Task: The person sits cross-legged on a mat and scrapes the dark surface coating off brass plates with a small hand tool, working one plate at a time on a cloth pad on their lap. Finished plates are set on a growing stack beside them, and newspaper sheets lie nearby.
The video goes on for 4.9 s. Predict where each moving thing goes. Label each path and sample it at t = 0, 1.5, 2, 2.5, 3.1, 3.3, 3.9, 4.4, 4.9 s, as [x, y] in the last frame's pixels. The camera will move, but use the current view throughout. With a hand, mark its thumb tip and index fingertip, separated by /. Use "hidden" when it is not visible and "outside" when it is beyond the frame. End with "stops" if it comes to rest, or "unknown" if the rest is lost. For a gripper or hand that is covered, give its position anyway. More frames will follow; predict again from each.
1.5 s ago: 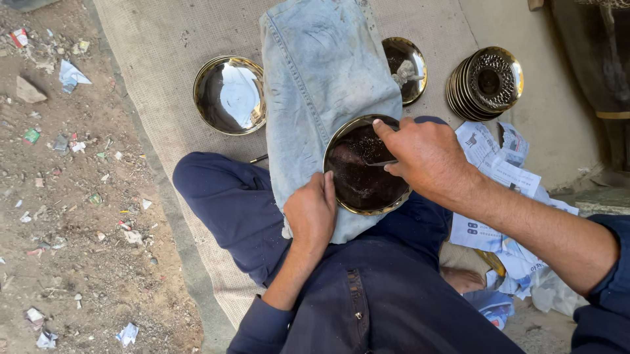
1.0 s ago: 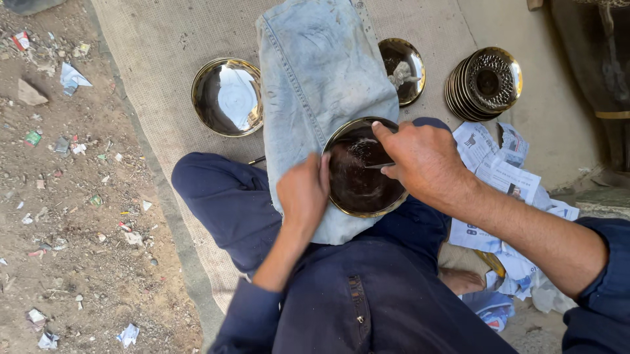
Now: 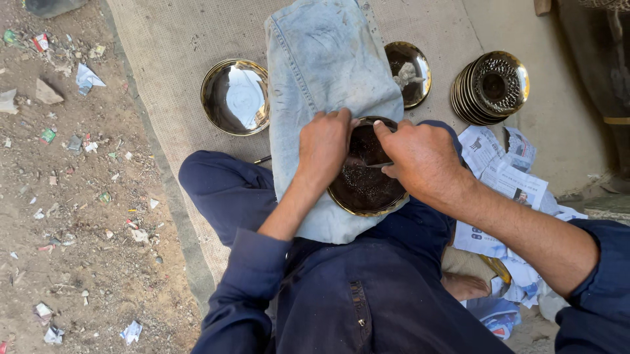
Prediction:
metal divider scraping tool: [385, 164] [459, 173] [540, 114] [478, 83] [489, 162] [501, 145] [474, 154] [434, 151] [426, 151]
dark coated brass plate: [369, 166] [366, 165] [445, 109] [412, 64] stops
dark coated brass plate: [236, 96] [236, 96] [236, 96] [236, 96] [223, 90] [178, 87] [371, 145] [377, 142] [379, 141]
left hand: [355, 123]/[341, 125] [342, 190]/[337, 198] [384, 160]/[383, 145] [288, 166]/[278, 161] [231, 92]/[229, 100] [204, 75]/[192, 68] [386, 130]/[359, 100] [396, 148]/[353, 94] [395, 147]/[352, 94]
right hand: [387, 172]/[378, 121] [421, 181]/[449, 161] [512, 113]/[518, 109] [462, 77]/[480, 80] [471, 161]/[483, 159] [478, 145]/[496, 140] [459, 163]/[490, 115] [427, 162]/[437, 112] [423, 162]/[433, 111]

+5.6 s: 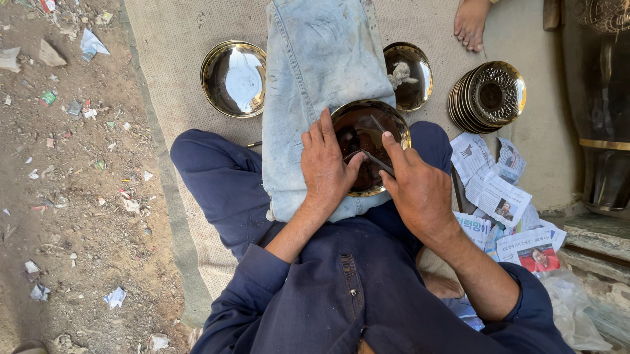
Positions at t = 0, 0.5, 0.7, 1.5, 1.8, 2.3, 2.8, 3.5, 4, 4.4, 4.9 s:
metal divider scraping tool: [381, 165] [377, 150] [373, 149] [377, 159] [374, 157] [373, 159] [373, 162] [370, 165] [366, 168] [369, 175] [443, 171]
dark coated brass plate: [366, 148] [360, 152] [356, 150] [360, 157] [357, 156] [356, 158] [357, 160] [351, 162] [350, 164] [351, 163] [386, 168]
left hand: [363, 159]/[324, 109] [337, 127]/[329, 115] [337, 113]/[324, 119] [335, 126]/[322, 136] [321, 155]/[310, 168] [316, 165]/[308, 178] [330, 128]/[316, 138] [316, 153]/[306, 168] [343, 117]/[328, 122] [315, 181]/[307, 199] [360, 172]/[351, 184]
right hand: [380, 176]/[388, 133] [380, 160]/[370, 113] [376, 157]/[364, 114] [378, 164]/[381, 118] [376, 164]/[379, 117] [375, 165]/[377, 121] [373, 168]/[380, 122] [370, 171]/[379, 126] [366, 174]/[378, 130] [371, 180]/[396, 147] [420, 176]/[431, 167]

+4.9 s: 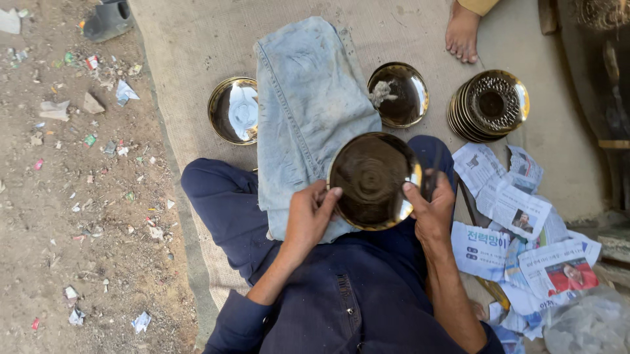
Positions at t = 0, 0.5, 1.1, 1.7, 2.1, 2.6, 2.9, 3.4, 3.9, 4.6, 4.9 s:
metal divider scraping tool: [431, 180] [464, 125] [448, 156] [442, 161] [413, 170] [355, 172] [351, 173] [347, 174] [348, 174] [343, 172] [342, 156]
dark coated brass plate: [375, 181] [429, 106] [397, 88] stops
dark coated brass plate: [237, 110] [237, 110] [239, 103] [194, 122] [349, 167] [356, 167] [357, 168] [357, 167] [357, 167] [358, 166] [351, 165]
left hand: [341, 186]/[335, 198] [264, 189]/[244, 180] [232, 113]/[213, 123] [142, 126]/[147, 123] [298, 139]/[295, 128] [340, 171]/[296, 126] [339, 170]/[298, 129] [337, 170]/[296, 128] [338, 170]/[297, 129] [335, 171]/[295, 128] [306, 127]/[301, 132]
right hand: [408, 187]/[419, 177] [447, 121]/[461, 118] [429, 154]/[439, 153] [421, 162]/[436, 159] [393, 173]/[427, 132] [358, 184]/[354, 142] [354, 185]/[351, 143] [353, 188]/[348, 146] [352, 188]/[349, 148] [348, 186]/[342, 143] [348, 165]/[327, 122]

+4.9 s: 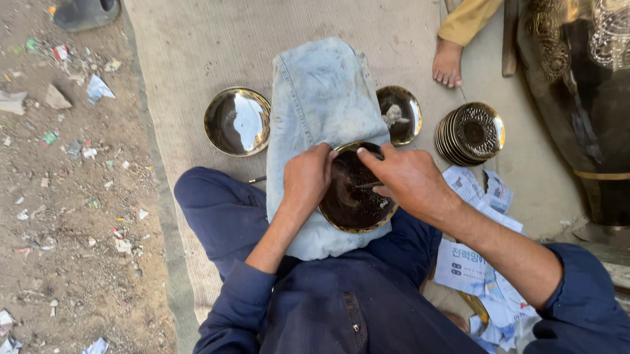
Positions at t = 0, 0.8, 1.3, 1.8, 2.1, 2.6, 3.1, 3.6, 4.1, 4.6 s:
metal divider scraping tool: [374, 184] [370, 189] [366, 190] [371, 190] [368, 194] [368, 194] [371, 194] [372, 198] [410, 215] [485, 182]
dark coated brass plate: [357, 187] [355, 192] [351, 193] [355, 193] [350, 195] [352, 196] [354, 196] [355, 199] [358, 200] [430, 173]
left hand: [335, 152]/[327, 156] [341, 150]/[330, 154] [321, 178]/[310, 185] [318, 195]/[311, 209] [346, 150]/[334, 152] [324, 181]/[311, 185] [318, 201]/[311, 214] [334, 164]/[320, 172] [322, 207]/[313, 220] [385, 208]/[385, 191]
right hand: [378, 192]/[361, 150] [373, 197]/[366, 152] [369, 197]/[361, 153] [372, 197]/[365, 153] [369, 200]/[366, 157] [370, 202]/[368, 157] [373, 202]/[371, 159] [372, 204]/[375, 161] [387, 226]/[411, 189] [466, 182]/[472, 178]

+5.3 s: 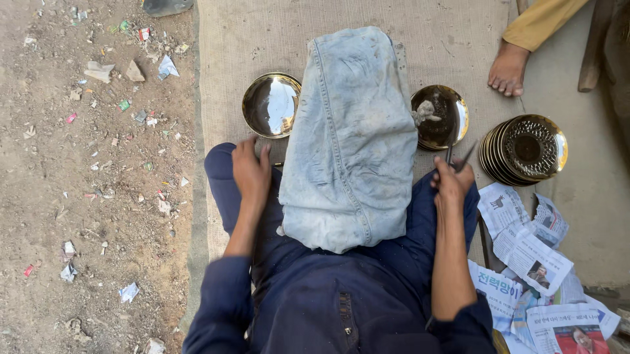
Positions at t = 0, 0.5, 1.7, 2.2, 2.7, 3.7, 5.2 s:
metal divider scraping tool: [456, 164] [455, 202] [392, 198] [383, 194] [382, 194] [379, 193] [376, 181]
dark coated brass plate: [273, 105] [255, 109] [381, 183] [383, 184] [383, 184] [383, 184] [374, 189]
left hand: [267, 145]/[255, 135] [225, 104]/[228, 106] [362, 178]/[338, 133] [367, 190]/[333, 136] [367, 189]/[333, 137] [366, 190]/[332, 137] [325, 182]/[317, 193]
right hand: [435, 155]/[451, 155] [437, 203]/[454, 201] [391, 210]/[399, 165] [384, 208]/[389, 163] [383, 209]/[388, 165] [381, 210]/[386, 167] [377, 188]/[374, 142]

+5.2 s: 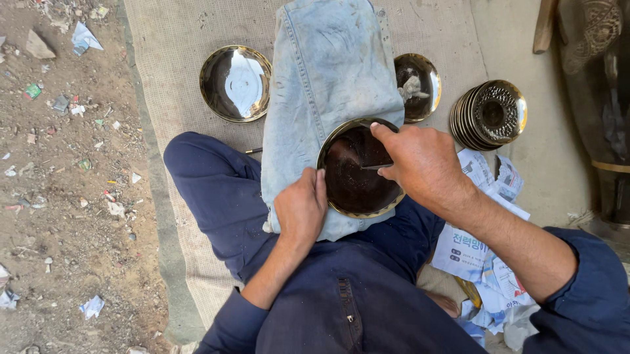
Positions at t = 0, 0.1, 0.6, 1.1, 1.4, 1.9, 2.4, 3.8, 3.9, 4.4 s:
metal divider scraping tool: [381, 166] [379, 167] [379, 170] [378, 172] [377, 170] [377, 173] [375, 174] [440, 190] [443, 180] [484, 147]
dark coated brass plate: [362, 167] [362, 169] [361, 171] [359, 173] [358, 173] [359, 175] [355, 176] [362, 180] [372, 179] [452, 109]
left hand: [324, 171]/[315, 182] [323, 173]/[314, 185] [323, 161]/[313, 173] [346, 129]/[332, 133] [321, 178]/[311, 191] [322, 164]/[311, 176] [345, 128]/[332, 132] [319, 187]/[310, 204] [331, 185]/[323, 199] [246, 117]/[235, 112]
right hand: [382, 173]/[376, 124] [381, 175]/[374, 126] [379, 178]/[373, 131] [379, 178]/[374, 132] [377, 179]/[373, 130] [377, 181]/[371, 133] [374, 181]/[371, 134] [398, 204]/[433, 175] [412, 189]/[435, 175] [465, 133]/[474, 132]

